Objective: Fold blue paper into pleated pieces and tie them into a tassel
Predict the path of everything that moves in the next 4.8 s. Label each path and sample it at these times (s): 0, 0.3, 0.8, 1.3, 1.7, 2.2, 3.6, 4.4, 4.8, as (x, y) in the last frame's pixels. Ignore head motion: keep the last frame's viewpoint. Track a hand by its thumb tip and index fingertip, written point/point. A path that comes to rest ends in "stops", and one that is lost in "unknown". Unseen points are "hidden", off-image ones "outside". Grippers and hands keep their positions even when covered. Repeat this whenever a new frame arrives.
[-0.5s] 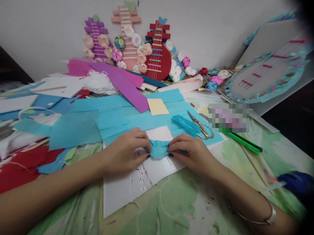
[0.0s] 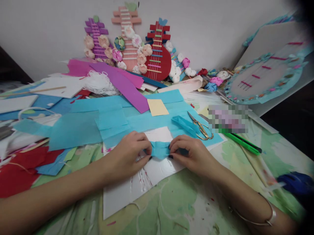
left hand: (146, 154)/(149, 157) (145, 154)/(146, 158) (148, 151)/(149, 155) (148, 152)/(148, 155) (148, 151)/(148, 155) (149, 151)/(148, 154) (153, 159)/(160, 157) (145, 158)/(144, 161) (153, 205)/(167, 205)
right hand: (173, 155)/(172, 157) (173, 153)/(172, 156) (172, 153)/(173, 156) (171, 151)/(172, 154) (171, 152)/(172, 154) (172, 152)/(172, 154) (169, 159)/(168, 163) (169, 160)/(171, 166) (172, 159)/(166, 163)

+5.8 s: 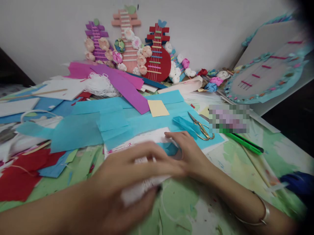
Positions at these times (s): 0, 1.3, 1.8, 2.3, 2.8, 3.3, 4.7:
blue paper piece: (167, 148) (164, 149) (163, 150) (165, 144) (167, 145) (167, 144) (169, 165)
left hand: (149, 158)/(157, 149) (162, 151)/(163, 145) (163, 149)/(159, 148) (158, 146)/(162, 141) (157, 151)/(161, 147) (156, 147)/(159, 144) (168, 158)/(164, 135)
right hand: (165, 157)/(165, 136) (166, 153)/(162, 148) (168, 150)/(170, 149) (178, 146)/(174, 142) (181, 149)/(180, 146) (182, 152)/(176, 147) (170, 157)/(167, 147)

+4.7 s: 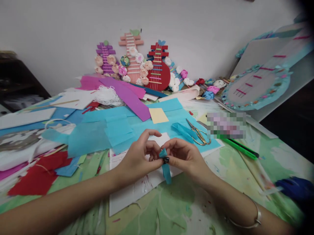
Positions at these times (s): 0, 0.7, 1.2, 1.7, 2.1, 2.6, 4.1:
blue paper piece: (165, 166) (161, 154) (159, 154) (157, 154) (164, 144) (165, 143) (165, 148)
left hand: (165, 160)/(162, 139) (161, 156)/(162, 142) (159, 154)/(162, 144) (158, 153)/(161, 145) (156, 148)/(156, 144) (156, 147)/(153, 143) (153, 149)/(153, 152)
right hand: (165, 158)/(164, 150) (165, 155)/(165, 150) (167, 153)/(167, 151) (172, 150)/(172, 150) (179, 144)/(180, 143) (179, 142)/(180, 141) (179, 146)/(176, 147)

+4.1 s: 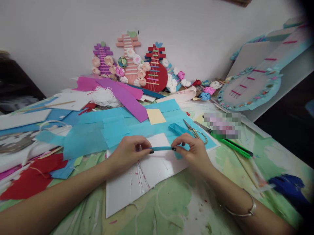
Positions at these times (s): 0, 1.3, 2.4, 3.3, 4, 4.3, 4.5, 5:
blue paper piece: (162, 148) (181, 129) stops
blue paper piece: (116, 128) (116, 128) (116, 127) (120, 133) (149, 142) (154, 146) (153, 147) (154, 154)
left hand: (151, 150)/(151, 152) (140, 143)/(141, 136) (124, 139)/(130, 135) (120, 141)/(124, 139) (156, 157)/(156, 159) (146, 159)/(150, 163) (146, 159)/(148, 164) (153, 159)/(154, 166)
right hand: (176, 147)/(173, 147) (189, 135)/(187, 136) (189, 135)/(188, 137) (191, 131)/(190, 135) (166, 156)/(161, 157) (172, 158)/(167, 160) (172, 160)/(167, 164) (167, 158)/(159, 160)

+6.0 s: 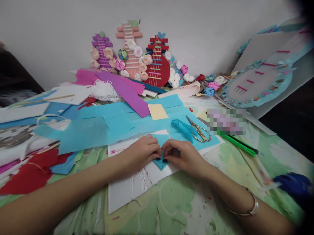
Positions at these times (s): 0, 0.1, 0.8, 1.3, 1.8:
left hand: (160, 154)/(159, 158) (160, 154)/(159, 159) (159, 158)/(158, 159) (163, 170)/(156, 167) (154, 176)/(160, 177)
right hand: (166, 157)/(162, 154) (166, 157)/(162, 154) (166, 157)/(160, 161) (166, 157)/(161, 162) (167, 158)/(163, 155)

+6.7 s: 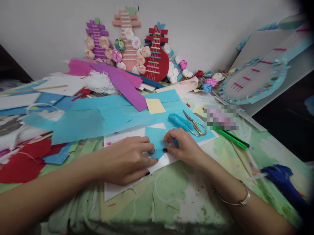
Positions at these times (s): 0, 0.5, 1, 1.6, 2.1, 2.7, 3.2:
right hand: (167, 147)/(165, 144) (169, 151)/(157, 155) (168, 157)/(157, 163) (163, 155)/(155, 161) (162, 158)/(154, 163) (159, 163)/(148, 165) (160, 163)/(151, 167)

